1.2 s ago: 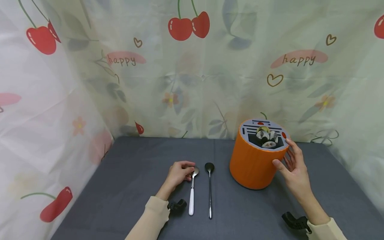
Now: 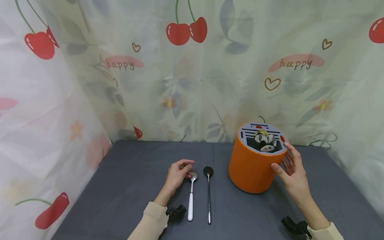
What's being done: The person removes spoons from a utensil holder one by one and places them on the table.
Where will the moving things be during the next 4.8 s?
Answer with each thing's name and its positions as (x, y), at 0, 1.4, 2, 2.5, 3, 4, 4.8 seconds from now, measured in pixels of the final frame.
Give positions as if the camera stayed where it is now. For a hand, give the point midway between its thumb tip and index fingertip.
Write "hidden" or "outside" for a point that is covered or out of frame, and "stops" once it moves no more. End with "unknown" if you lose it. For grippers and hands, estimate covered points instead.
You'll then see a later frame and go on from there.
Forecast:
left hand: (193, 162) (218, 139) (236, 132) (248, 130) (255, 132) (272, 144) (270, 139)

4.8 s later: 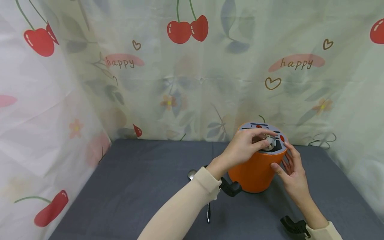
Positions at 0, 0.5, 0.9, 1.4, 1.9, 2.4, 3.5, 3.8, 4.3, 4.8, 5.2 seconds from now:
cream-handled spoon: (269, 144) (268, 140) (261, 134) (245, 123) (216, 122) (192, 142) (174, 184) (173, 186) (173, 189) stops
left hand: (270, 139) (268, 131) (263, 122) (242, 107) (216, 106) (195, 121) (179, 157) (178, 159) (178, 163) (180, 167) (178, 167)

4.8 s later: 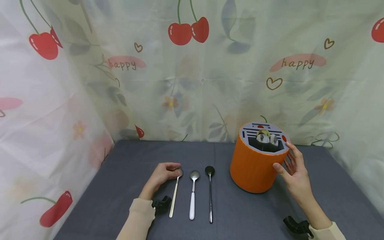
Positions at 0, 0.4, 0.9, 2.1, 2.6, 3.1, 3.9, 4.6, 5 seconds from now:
cream-handled spoon: (176, 191) (175, 192) (176, 178) stops
left hand: (181, 167) (180, 168) (180, 166) (184, 149) (192, 142) (207, 137) (226, 134) (236, 131) (246, 126)

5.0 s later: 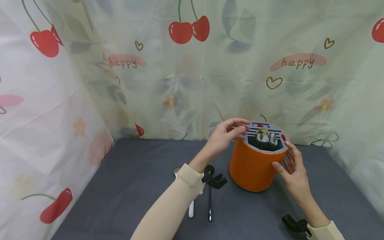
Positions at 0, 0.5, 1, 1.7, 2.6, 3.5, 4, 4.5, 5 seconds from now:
slim silver spoon: (262, 137) (262, 137) (262, 137) (263, 138) (257, 131) (230, 121) (213, 123) (189, 135) (169, 150)
left hand: (245, 125) (258, 126) (263, 129) (265, 138) (255, 122) (218, 104) (205, 105) (185, 115) (167, 126)

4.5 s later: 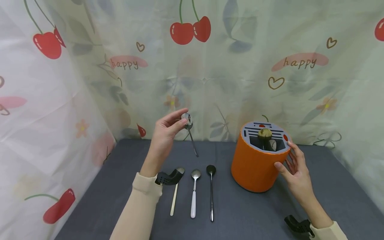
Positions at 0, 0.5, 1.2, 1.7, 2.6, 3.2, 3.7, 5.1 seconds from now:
slim silver spoon: (191, 135) (171, 151) (157, 164) (158, 177) (160, 185) (160, 187) (160, 186) (163, 180)
left hand: (187, 116) (169, 127) (159, 139) (163, 149) (165, 160) (165, 163) (164, 163) (166, 147)

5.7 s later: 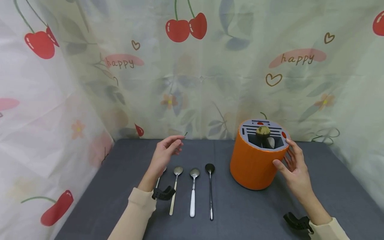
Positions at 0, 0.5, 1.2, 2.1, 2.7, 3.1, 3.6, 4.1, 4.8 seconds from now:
white-handled spoon: (271, 142) (271, 142) (271, 142) (271, 142) (271, 142) (271, 142) (272, 143) (268, 134) (252, 124)
left hand: (183, 138) (197, 135) (216, 128) (240, 125) (267, 132) (270, 138) (271, 142) (269, 128) (244, 107)

